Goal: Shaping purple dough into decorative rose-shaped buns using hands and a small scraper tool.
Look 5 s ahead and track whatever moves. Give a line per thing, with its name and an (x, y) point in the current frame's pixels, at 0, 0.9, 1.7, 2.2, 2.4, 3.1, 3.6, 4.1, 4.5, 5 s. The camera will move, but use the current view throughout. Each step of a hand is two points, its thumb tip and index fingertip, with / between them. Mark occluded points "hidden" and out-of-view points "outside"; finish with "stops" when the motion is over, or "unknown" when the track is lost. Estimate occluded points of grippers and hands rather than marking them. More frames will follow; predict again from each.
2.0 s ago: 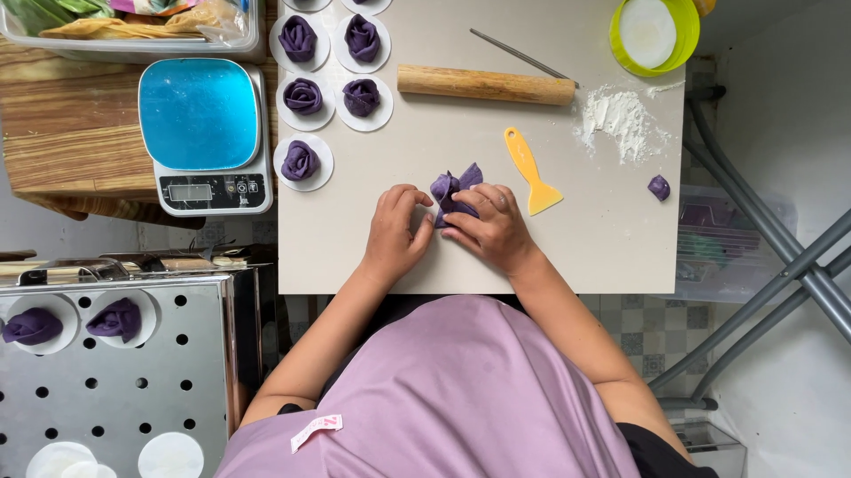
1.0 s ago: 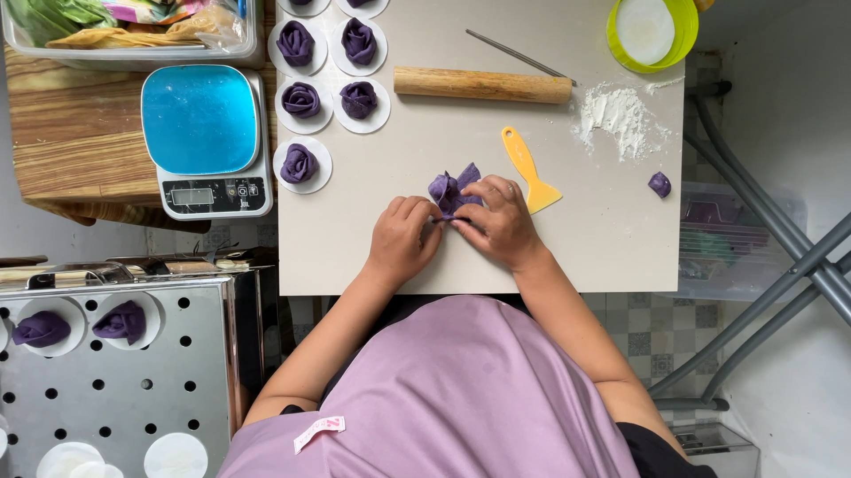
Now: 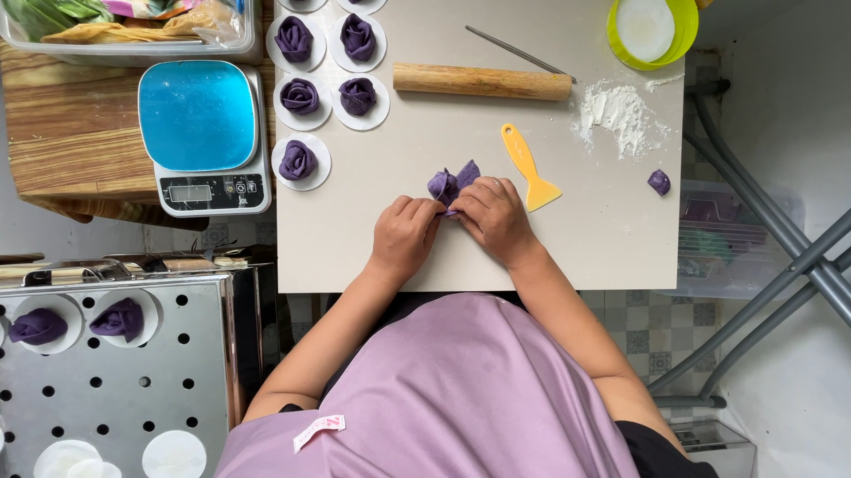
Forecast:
left hand: (434, 213)/(440, 211) (437, 211)/(438, 214) (438, 212)/(439, 208) (435, 212)/(438, 208) (432, 213)/(435, 213) (429, 207)/(430, 203) (424, 202)/(427, 200) (424, 194)/(425, 196) (430, 201)/(428, 199) (430, 199)/(432, 197)
right hand: (449, 210)/(453, 206) (450, 205)/(454, 200) (448, 207)/(457, 201) (453, 206)/(461, 203) (453, 208)/(462, 207) (449, 215)/(462, 205) (458, 199)/(460, 196) (461, 188)/(463, 190) (462, 198)/(460, 194) (465, 191)/(463, 189)

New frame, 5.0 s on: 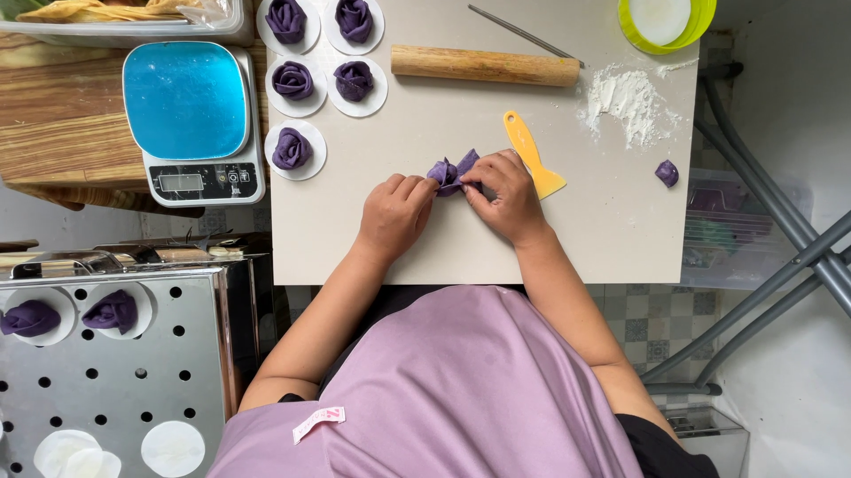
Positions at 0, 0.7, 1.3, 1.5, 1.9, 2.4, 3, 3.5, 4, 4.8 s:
left hand: (429, 191)/(432, 188) (430, 193)/(429, 183) (425, 192)/(425, 175) (424, 192)/(424, 171) (422, 190)/(418, 160) (419, 186)/(419, 153) (453, 127)/(456, 123) (446, 131)/(456, 126) (460, 159)/(475, 151) (467, 160)/(463, 158)
right hand: (465, 182)/(464, 181) (468, 185)/(467, 182) (478, 171)/(476, 169) (480, 165)/(479, 159) (478, 164)/(479, 153) (482, 162)/(477, 153) (472, 156)/(475, 152) (466, 155)/(473, 143) (469, 154)/(474, 158) (459, 167)/(474, 175)

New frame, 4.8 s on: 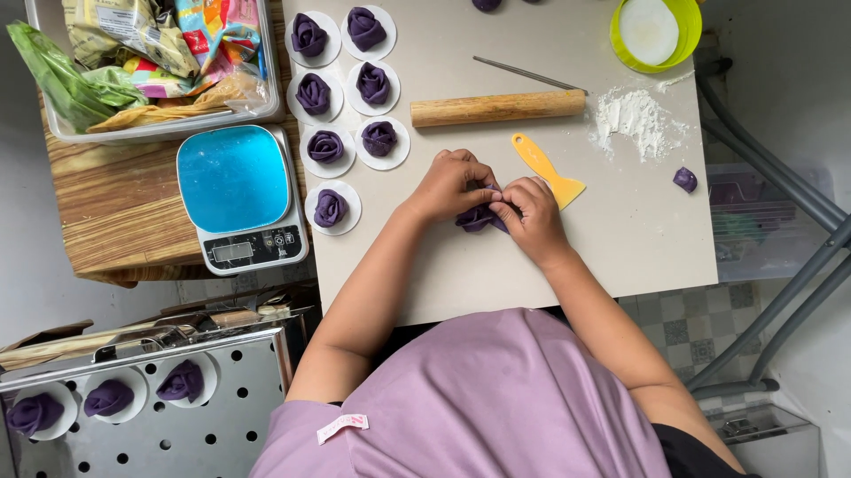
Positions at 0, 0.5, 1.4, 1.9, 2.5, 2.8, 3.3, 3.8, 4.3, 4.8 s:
left hand: (497, 194)/(493, 193) (498, 198)/(502, 166) (478, 190)/(478, 186) (469, 197)/(471, 193) (455, 199)/(458, 197) (453, 206)/(462, 197) (449, 209)/(472, 187) stops
right hand: (490, 201)/(504, 206) (489, 206)/(504, 207) (490, 211)/(495, 210) (490, 211)/(487, 209) (490, 229)/(491, 203) (482, 232)/(486, 201) (476, 229)/(484, 199) (477, 229)/(485, 199) (480, 224)/(487, 199) (480, 222)/(488, 197)

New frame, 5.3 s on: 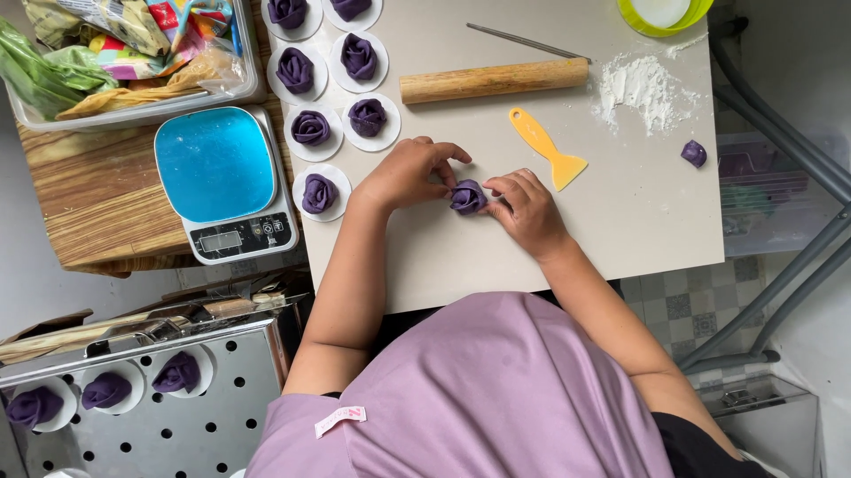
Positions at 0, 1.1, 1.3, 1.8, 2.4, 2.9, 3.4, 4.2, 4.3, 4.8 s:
stack of white paper liners: (660, 8) (660, 8) (660, 8) outside outside outside outside outside outside outside
left hand: (442, 195)/(467, 166) (453, 140)/(459, 132) (444, 129)/(452, 123) (444, 123)/(451, 118) (443, 122)/(450, 117) stops
right hand: (479, 204)/(484, 183) (514, 165)/(522, 150) (616, 56)/(619, 53) (642, 3)/outside (669, 0)/outside (629, 17)/outside outside (640, 15)/outside outside outside/(731, 3)

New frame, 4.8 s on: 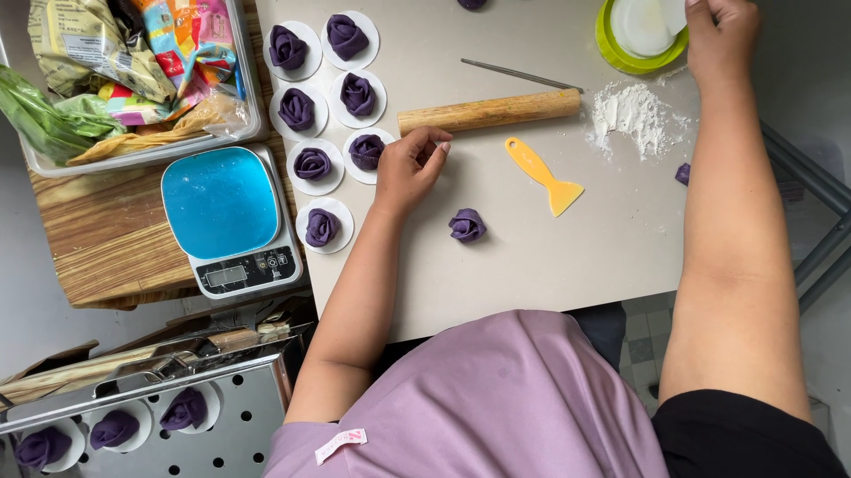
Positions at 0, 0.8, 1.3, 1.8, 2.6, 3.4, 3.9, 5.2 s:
yellow plastic scraper: (543, 175) (543, 175) (543, 175) (543, 175) (543, 175) (543, 175) (543, 175) (540, 204)
round white paper liner: hidden hidden hidden hidden (668, 2) outside (540, 113) (459, 165)
left hand: (442, 149)/(449, 144) (437, 153)/(444, 149) (435, 153)/(443, 150) (437, 153)/(445, 150) (436, 149)/(444, 146) (435, 153)/(442, 149) (428, 146)/(431, 139) (437, 156)/(441, 148)
right hand: outside/(715, 31) (668, 34)/(663, 25) (643, 37)/(655, 30) (651, 32)/(655, 35) (704, 3)/(699, 8) outside/(726, 5) (573, 118)/(566, 126) (548, 213)/(554, 195)

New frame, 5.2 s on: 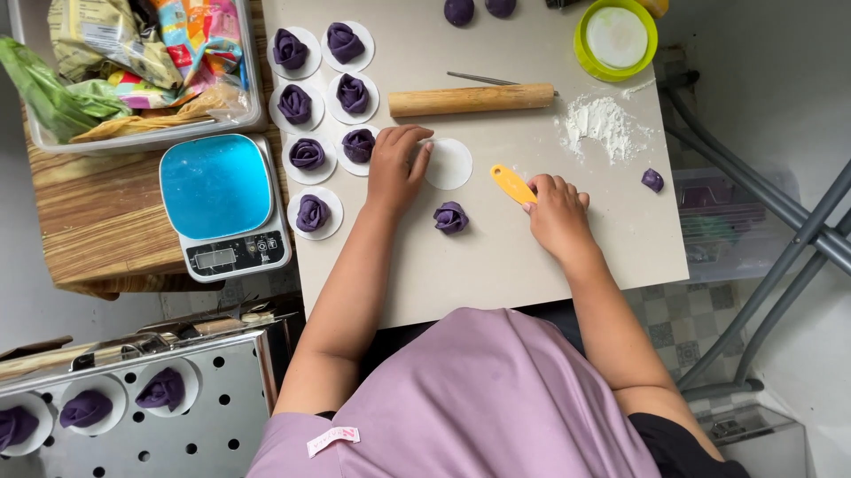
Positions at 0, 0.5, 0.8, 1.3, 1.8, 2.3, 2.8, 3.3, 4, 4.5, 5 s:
purple dough rose: (451, 218) (451, 218) (451, 218) (451, 214) (451, 215) (446, 220) (440, 151) (449, 154) (450, 158) (446, 156) (450, 165)
yellow plastic scraper: (520, 190) (543, 181) (516, 183) (490, 184) (486, 188) (478, 201) (513, 163) (510, 163) (509, 163) (507, 167) (521, 168)
left hand: (427, 143)/(430, 136) (412, 163)/(412, 177) (458, 238)/(426, 203) (462, 236)/(444, 204) (462, 232)/(443, 206) (462, 232)/(441, 211) (458, 164)/(435, 146) (463, 167)/(444, 150) (470, 168)/(438, 134) (456, 170)/(441, 138) (454, 177)/(448, 143)
right hand: (529, 205)/(534, 190) (537, 185)/(561, 164) (510, 189)/(537, 163) (485, 189)/(508, 162) (479, 196)/(499, 172) (466, 211)/(484, 186) (506, 167)/(532, 147) (506, 169)/(531, 146) (504, 170)/(531, 147) (502, 171)/(529, 149) (513, 170)/(544, 145)

